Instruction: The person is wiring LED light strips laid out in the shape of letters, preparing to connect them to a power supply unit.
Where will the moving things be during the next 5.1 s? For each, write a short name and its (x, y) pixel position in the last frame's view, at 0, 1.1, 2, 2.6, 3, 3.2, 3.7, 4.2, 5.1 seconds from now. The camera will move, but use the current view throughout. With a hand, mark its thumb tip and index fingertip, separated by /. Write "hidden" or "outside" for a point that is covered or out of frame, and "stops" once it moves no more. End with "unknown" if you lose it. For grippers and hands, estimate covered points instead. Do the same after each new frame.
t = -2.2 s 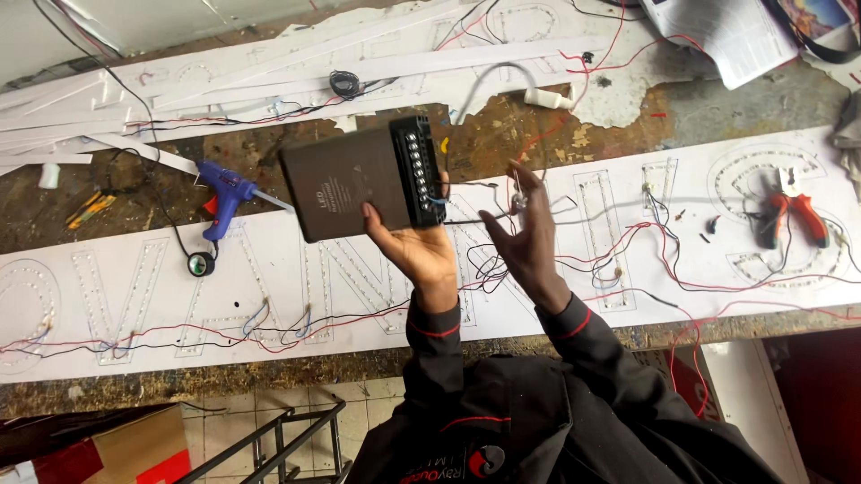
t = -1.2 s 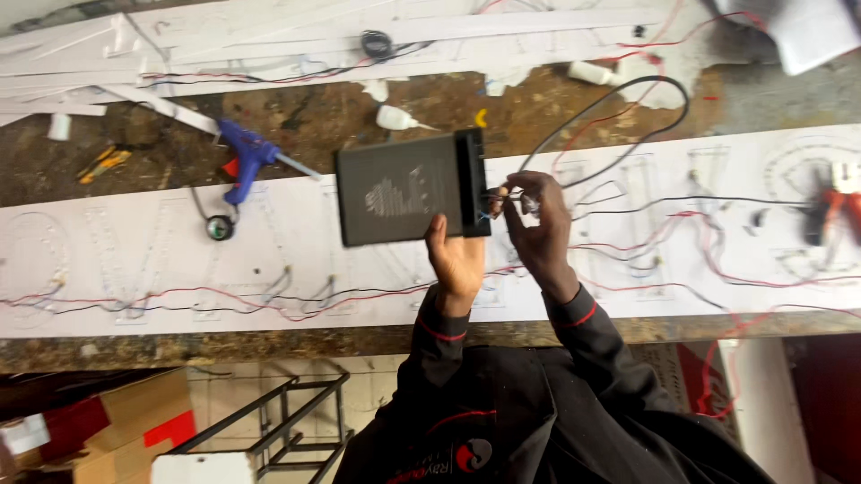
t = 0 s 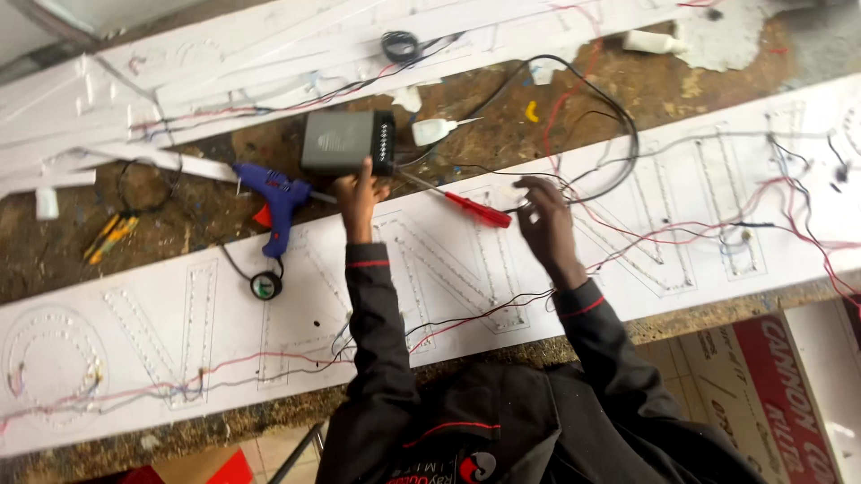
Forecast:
clear-handled tester screwdriver: (560, 191) (607, 200) (624, 179) (589, 165) (631, 165) (624, 150) (652, 174) (833, 208) (799, 173)
thin black wire: (518, 175) (618, 180) (618, 197) (596, 212) (611, 219) (610, 214) (639, 233) (683, 188) (775, 187)
left hand: (368, 158)/(366, 170) (580, 187)/(584, 172) (568, 188)/(565, 179) (550, 179)/(558, 182) (530, 177)/(536, 190) (524, 181)/(535, 194) (573, 195)/(571, 203) (453, 143)/(457, 143) (632, 190)/(629, 184)
right hand: (526, 205)/(524, 206) (607, 220)/(620, 219) (617, 189)/(625, 171) (564, 193)/(575, 188) (580, 186)/(622, 192) (584, 168)/(618, 177) (603, 182)/(619, 200) (795, 181)/(809, 182) (760, 161)/(777, 202)

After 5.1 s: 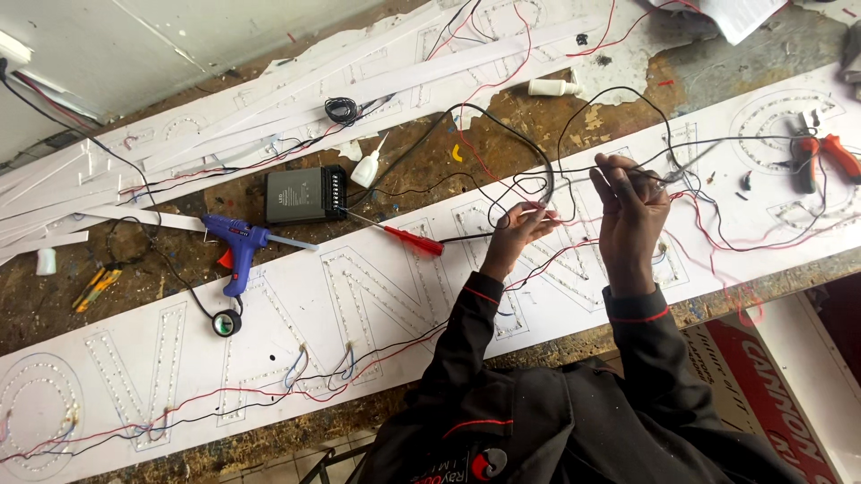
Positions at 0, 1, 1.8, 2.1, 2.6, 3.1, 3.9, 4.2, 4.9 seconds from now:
clear-handled tester screwdriver: (643, 176) (746, 204) (633, 203) (740, 286) (561, 271) (585, 170) (705, 122) (724, 108) (519, 178)
thin black wire: (565, 181) (512, 74) (512, 74) (512, 74) (512, 79) (561, 183) (511, 199) (452, 216) (472, 201)
thin red wire: (478, 159) (587, 154) (547, 174) (770, 220) (643, 242) (523, 323) stops
left hand: (544, 210)/(544, 205) (471, 140)/(459, 135) (453, 146)/(436, 132) (428, 135)/(436, 122) (448, 113)/(456, 108) (540, 176)/(538, 161) (473, 217)/(468, 168) (455, 179)/(465, 160) (447, 161)/(455, 151)
right hand: (612, 170)/(634, 204) (705, 174)/(713, 202) (586, 199)/(620, 222) (670, 277)/(710, 308) (539, 271)/(560, 279) (549, 183)/(546, 178) (658, 140)/(652, 150) (686, 123)/(669, 157) (493, 182)/(474, 193)

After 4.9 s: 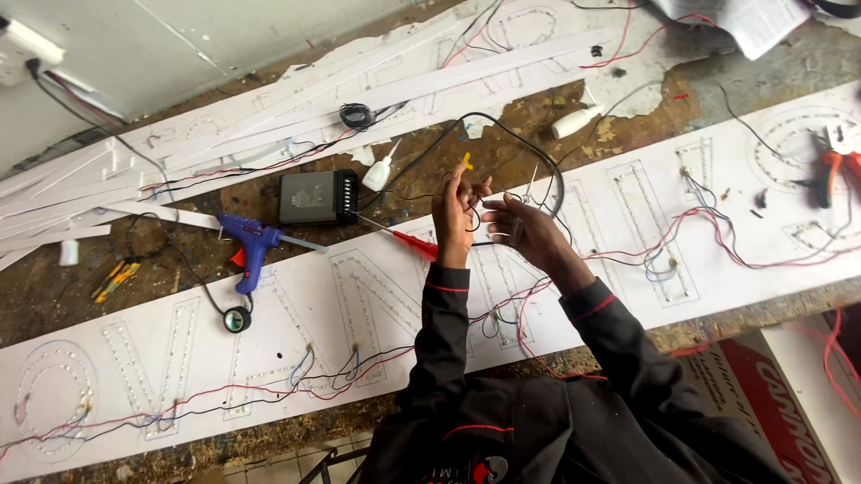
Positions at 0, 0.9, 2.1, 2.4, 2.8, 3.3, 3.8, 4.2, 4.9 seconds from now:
clear-handled tester screwdriver: (529, 191) (574, 210) (552, 176) (609, 164) (557, 189) (590, 170) (595, 151) (666, 133) (665, 134)
thin black wire: (478, 215) (488, 198) (492, 168) (549, 146) (556, 161) (609, 133) (676, 69) (743, 52) (816, 85)
left hand: (458, 172)/(467, 162) (375, 171)/(383, 157) (409, 147)/(427, 158) (339, 158)/(356, 158) (535, 164)/(544, 153) (472, 130)/(480, 111) (557, 128)/(582, 127) (549, 141)/(577, 133) (560, 142)/(582, 139)
right hand: (503, 194)/(484, 204) (555, 209)/(557, 205) (556, 176)/(551, 171) (615, 164)/(616, 164) (569, 191)/(568, 186) (599, 169)/(602, 167) (603, 145)/(593, 145) (655, 132)/(668, 93) (661, 135)/(643, 120)

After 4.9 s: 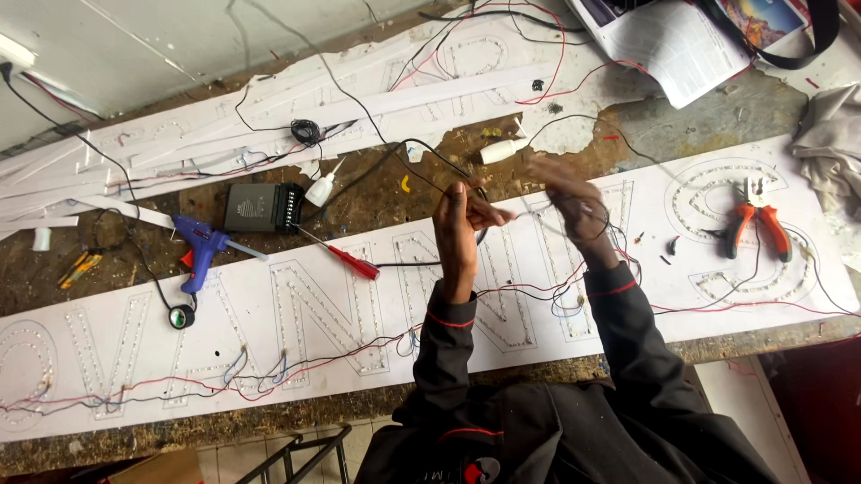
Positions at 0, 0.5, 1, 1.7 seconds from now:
clear-handled tester screwdriver: (556, 185) (553, 186) (549, 180) (582, 183)
thin black wire: (518, 212) (547, 216) (519, 248) (501, 180)
left hand: (454, 186)/(480, 182) (515, 209)/(526, 197) (510, 210)/(518, 209) (346, 172)/(355, 165)
right hand: (542, 189)/(528, 173) (524, 182)/(515, 189) (514, 181)/(520, 189) (576, 179)/(587, 177)

